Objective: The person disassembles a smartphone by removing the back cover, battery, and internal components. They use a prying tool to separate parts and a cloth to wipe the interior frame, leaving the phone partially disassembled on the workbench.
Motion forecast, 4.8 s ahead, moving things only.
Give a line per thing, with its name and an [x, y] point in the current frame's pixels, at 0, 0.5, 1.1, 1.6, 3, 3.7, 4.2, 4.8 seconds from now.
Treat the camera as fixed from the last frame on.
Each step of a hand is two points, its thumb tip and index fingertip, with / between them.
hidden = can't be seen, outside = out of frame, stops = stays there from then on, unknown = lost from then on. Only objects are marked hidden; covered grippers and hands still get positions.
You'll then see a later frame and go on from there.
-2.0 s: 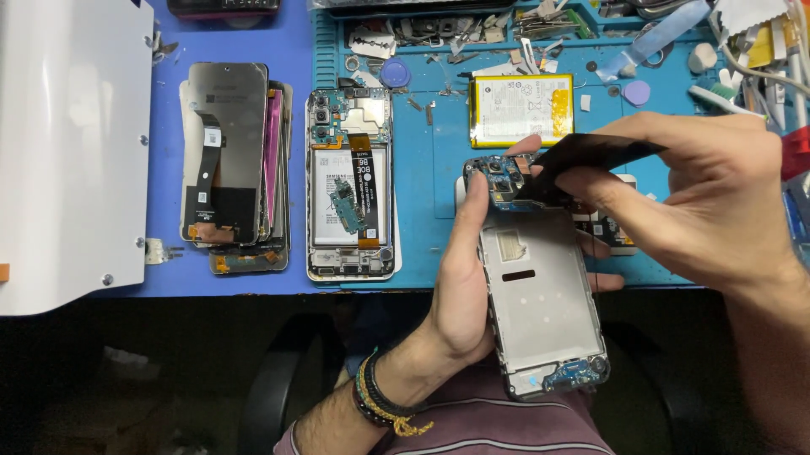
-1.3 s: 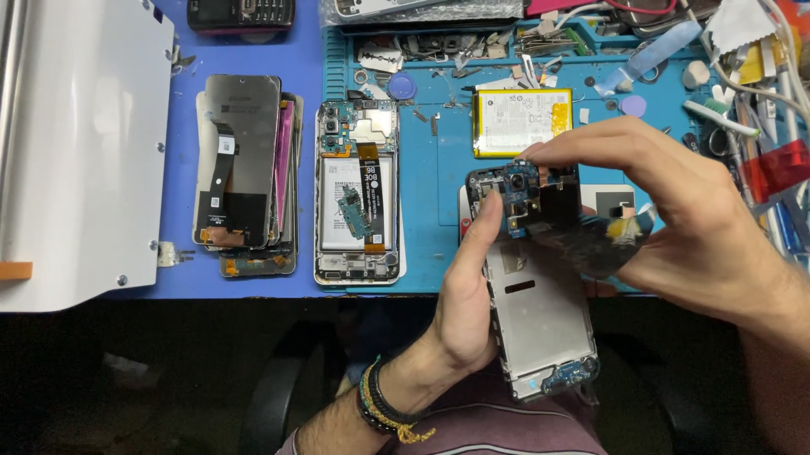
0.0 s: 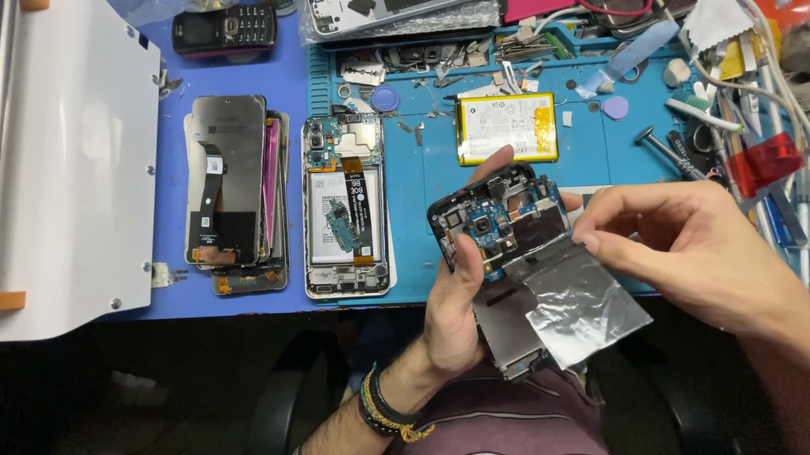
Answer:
phone mid-frame with black rim: [504, 272] [504, 274] [503, 271] [487, 267] [489, 286] [492, 303] [484, 287] [470, 228]
blue motherboard with dark foil sheet: [519, 227] [522, 234] [519, 243] [486, 215] [498, 197] outside outside hidden
left hand: [466, 235]/[509, 149] [473, 245]/[518, 157] [484, 261]/[522, 162] [419, 217]/[470, 139] [429, 214]/[520, 200] [437, 229]/[501, 168] [426, 212]/[485, 147] [405, 172]/[445, 104]
right hand: [593, 252]/[583, 254] [590, 256]/[595, 259] [603, 264]/[596, 258] [604, 244]/[599, 243] [579, 252]/[527, 184] [380, 1]/outside [439, 9]/outside [617, 272]/[602, 255]

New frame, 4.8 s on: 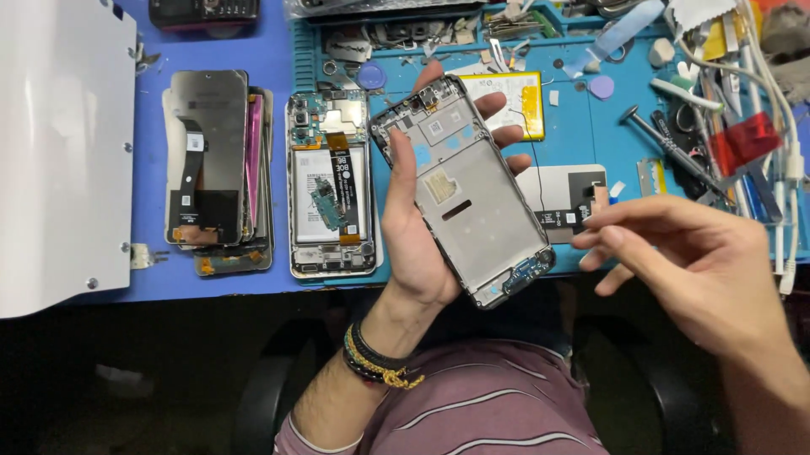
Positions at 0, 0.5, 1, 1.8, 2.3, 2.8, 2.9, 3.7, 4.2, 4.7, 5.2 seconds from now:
phone mid-frame with black rim: [462, 192] [465, 190] [463, 190] [469, 195] [466, 203] [463, 204] [465, 201] [473, 219] [491, 233] [498, 235] [457, 215]
left hand: [395, 133]/[435, 64] [395, 131]/[439, 62] [397, 135]/[437, 63] [414, 145]/[443, 77] [423, 149]/[448, 74] [432, 159]/[441, 93] [411, 157]/[475, 133] [367, 163]/[488, 108] [394, 173]/[530, 145] [396, 169]/[541, 148] [342, 164]/[477, 114]
right hand: [609, 237]/[594, 221] [571, 249]/[553, 235] [555, 249]/[548, 235] [550, 227]/[545, 220] [545, 237]/[540, 227] [550, 243]/[546, 227] [549, 242]/[545, 227] [549, 225]/[558, 234] [547, 202]/[548, 220] [554, 165]/[551, 211] [715, 223]/[640, 124]

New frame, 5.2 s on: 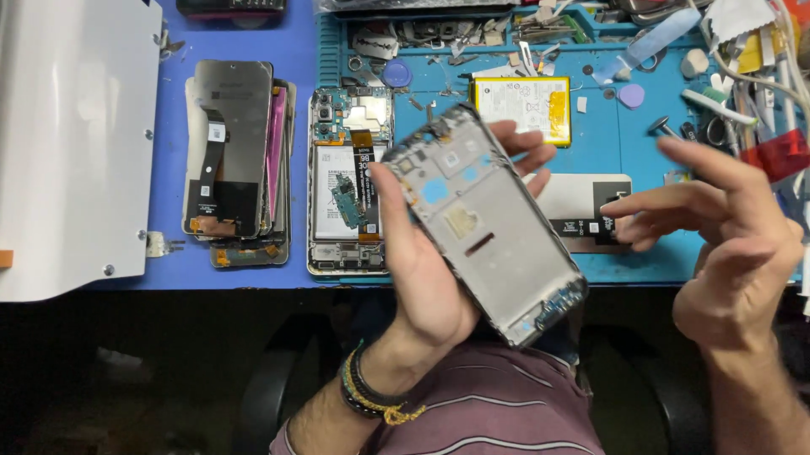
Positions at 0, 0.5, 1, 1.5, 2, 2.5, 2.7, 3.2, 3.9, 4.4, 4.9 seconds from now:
phone mid-frame with black rim: [483, 225] [371, 232] [363, 253] [472, 239] [570, 213] [573, 247] [571, 259] [574, 286] [588, 163] [446, 98] [387, 139]
silver-backed display panel with red sticker: [576, 211] [576, 211] [576, 211] [576, 211] [576, 211] [576, 211] [576, 211] [576, 211] [576, 211] [576, 211] [542, 216]
left hand: [370, 167]/[510, 124] [250, 224]/[353, 139] [240, 251]/[334, 156] [361, 255]/[432, 148] [360, 210]/[373, 129] [504, 294]/[559, 209] [525, 238]/[547, 214] [521, 254]/[538, 250] [499, 213]/[437, 96] [369, 181]/[290, 72] [327, 238]/[229, 132]
right hand: [755, 251]/[673, 141] [592, 246]/[596, 190] [576, 262]/[569, 209] [520, 325]/[517, 196] [609, 281]/[630, 170] [616, 314]/[631, 206] [616, 331]/[627, 224] [623, 354]/[644, 236] [702, 172]/[696, 117] [600, 251]/[605, 160] [577, 250]/[586, 166]

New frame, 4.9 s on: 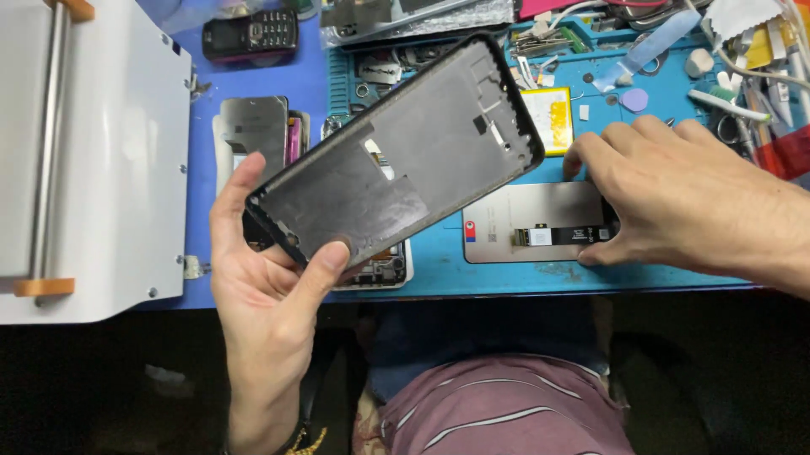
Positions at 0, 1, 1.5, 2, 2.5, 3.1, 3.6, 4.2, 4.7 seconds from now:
phone mid-frame with black rim: [395, 158] [548, 252] [541, 231] [558, 218] stops
silver-backed display panel with red sticker: [547, 224] hidden hidden [713, 102] [562, 178] [535, 124] outside outside outside
left hand: [342, 254]/[249, 160] [484, 292]/[434, 197] [490, 280]/[440, 191] [488, 328]/[461, 209] [512, 269]/[520, 226] [529, 186]/[535, 183] [485, 280]/[475, 218] [498, 306]/[479, 237] [514, 330]/[527, 320]

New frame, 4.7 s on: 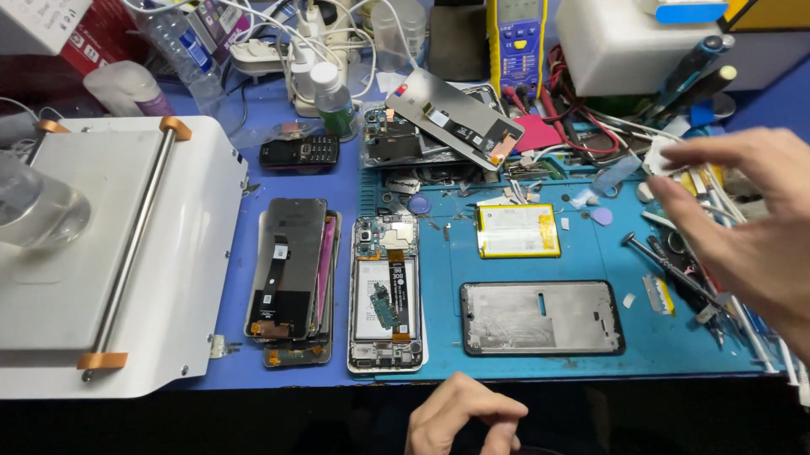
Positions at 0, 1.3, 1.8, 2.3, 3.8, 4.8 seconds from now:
gray cleaning cloth: hidden [761, 170] [583, 378] [412, 434] outside outside
clear spray bottle: [35, 206] [35, 206] [35, 206] [35, 206] [302, 310] outside
left hand: [507, 427]/[518, 417] outside [544, 419]/[545, 356] outside/[425, 420] outside outside
right hand: [654, 188]/[673, 155] [770, 187]/[779, 159] [637, 441]/[614, 380] [485, 399]/[463, 362] [272, 335]/[261, 315] outside

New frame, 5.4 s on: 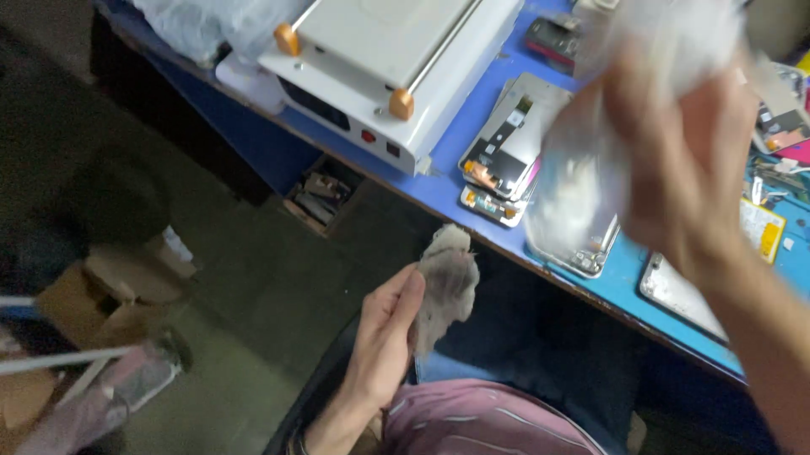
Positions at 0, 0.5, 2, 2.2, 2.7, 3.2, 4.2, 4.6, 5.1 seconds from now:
gray cleaning cloth: [443, 288] [483, 295] outside outside [797, 439] outside outside outside outside
clear spray bottle: [597, 164] outside hidden hidden hidden hidden hidden hidden hidden
left hand: [422, 279]/[461, 264] [459, 285]/[484, 255] outside outside [795, 373]/[794, 396] outside [797, 364]/[788, 291] [798, 362]/[788, 292] [804, 363]/[795, 293]
right hand: [616, 105]/[622, 70] outside outside outside outside/[801, 449] outside outside [807, 351]/outside [808, 380]/outside

